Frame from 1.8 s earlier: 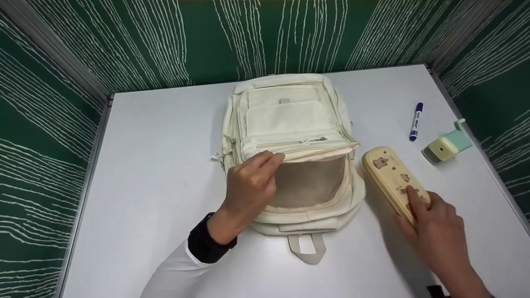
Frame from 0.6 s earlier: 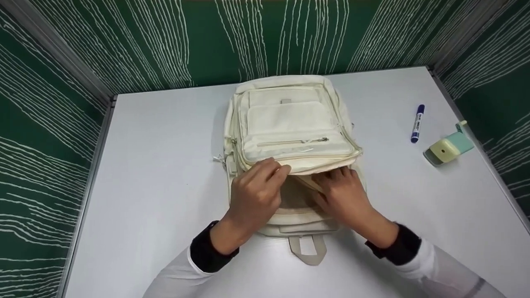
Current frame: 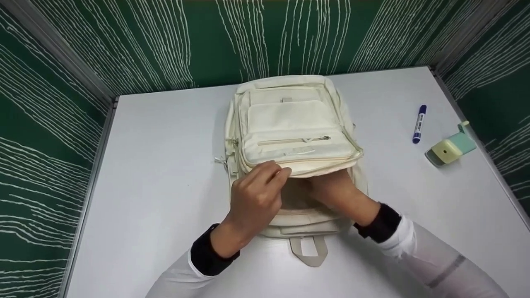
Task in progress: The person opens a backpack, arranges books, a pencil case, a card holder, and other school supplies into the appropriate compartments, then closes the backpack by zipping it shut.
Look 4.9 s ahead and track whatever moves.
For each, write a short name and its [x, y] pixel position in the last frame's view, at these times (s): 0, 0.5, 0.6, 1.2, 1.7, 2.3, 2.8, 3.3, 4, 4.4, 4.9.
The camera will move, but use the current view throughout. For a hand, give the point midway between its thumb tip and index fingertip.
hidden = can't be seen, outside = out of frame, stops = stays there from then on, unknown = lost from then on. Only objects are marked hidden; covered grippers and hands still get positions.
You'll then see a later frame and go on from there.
green and yellow crank pencil sharpener: [450, 148] [450, 148] [450, 148] [450, 148] [450, 148] [453, 144] [438, 148] [377, 181] [320, 191] [306, 189] hidden
left hand: [290, 171] [290, 176] [290, 177] [290, 180] [292, 181] [290, 182] [290, 177] [288, 169] [290, 170] [290, 179] [291, 188]

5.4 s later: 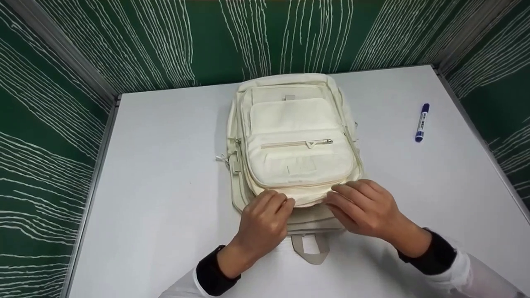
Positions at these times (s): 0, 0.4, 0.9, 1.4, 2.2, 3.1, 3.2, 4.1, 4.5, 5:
left hand: [293, 202] [294, 212] [272, 171] [244, 139] [243, 150] [257, 188] [260, 194] [299, 233] [318, 234] [316, 238]
right hand: [339, 198] [330, 204] [333, 208] [333, 209] [332, 209] [331, 208] [332, 209] [328, 208] [328, 208] [317, 222]

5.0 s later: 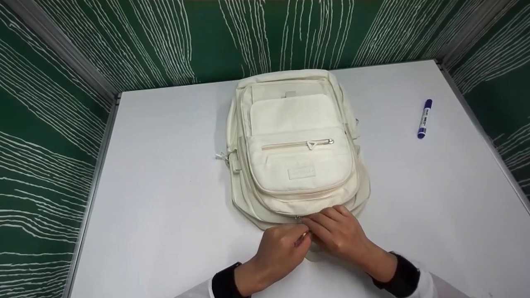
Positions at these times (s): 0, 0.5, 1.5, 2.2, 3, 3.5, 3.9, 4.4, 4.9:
left hand: [316, 236] [317, 232] [294, 207] stops
right hand: [317, 220] [316, 219] [336, 219] [380, 187] [380, 141] [371, 122] [369, 117] [352, 121] [355, 124]

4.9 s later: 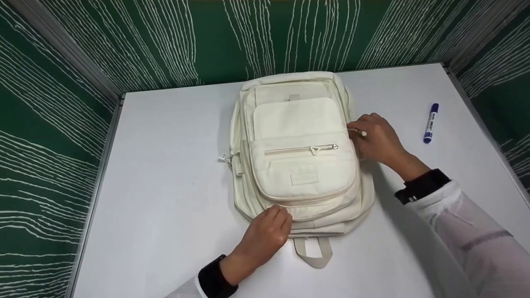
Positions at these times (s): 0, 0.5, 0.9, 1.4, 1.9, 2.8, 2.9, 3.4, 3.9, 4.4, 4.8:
left hand: [295, 214] [305, 204] [309, 191] [311, 191] [311, 192] [312, 193] [313, 193] [319, 206] [322, 207] [310, 208] [273, 206]
right hand: [360, 129] [371, 139] [373, 143] [377, 157] [379, 180] [336, 210] [330, 211] [317, 216] [338, 197] [341, 190] [343, 191]

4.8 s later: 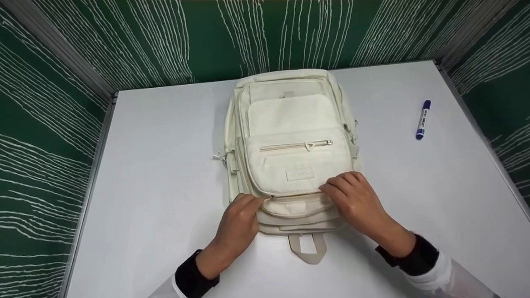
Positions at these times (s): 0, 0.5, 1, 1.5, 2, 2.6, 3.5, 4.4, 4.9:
blue and white marker: [423, 120] [423, 120] [423, 120] [423, 120] [423, 120] [423, 120] [424, 115] [415, 110] [386, 147]
left hand: [268, 202] [248, 177] [246, 149] [247, 138] [299, 179] [286, 164] [284, 165] [284, 157] [283, 152]
right hand: [337, 187] [338, 187] [341, 188] [341, 188] [344, 174] [356, 151] [429, 119] [431, 123] [399, 153]

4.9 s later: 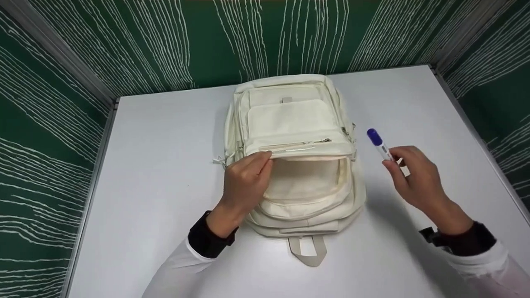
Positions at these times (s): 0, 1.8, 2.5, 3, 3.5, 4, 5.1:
left hand: [282, 155] [287, 169] [288, 177] [260, 151] [252, 147] [250, 157] [278, 211]
right hand: [395, 155] [320, 168] [326, 172] [331, 177] [332, 176] [330, 177] [329, 184]

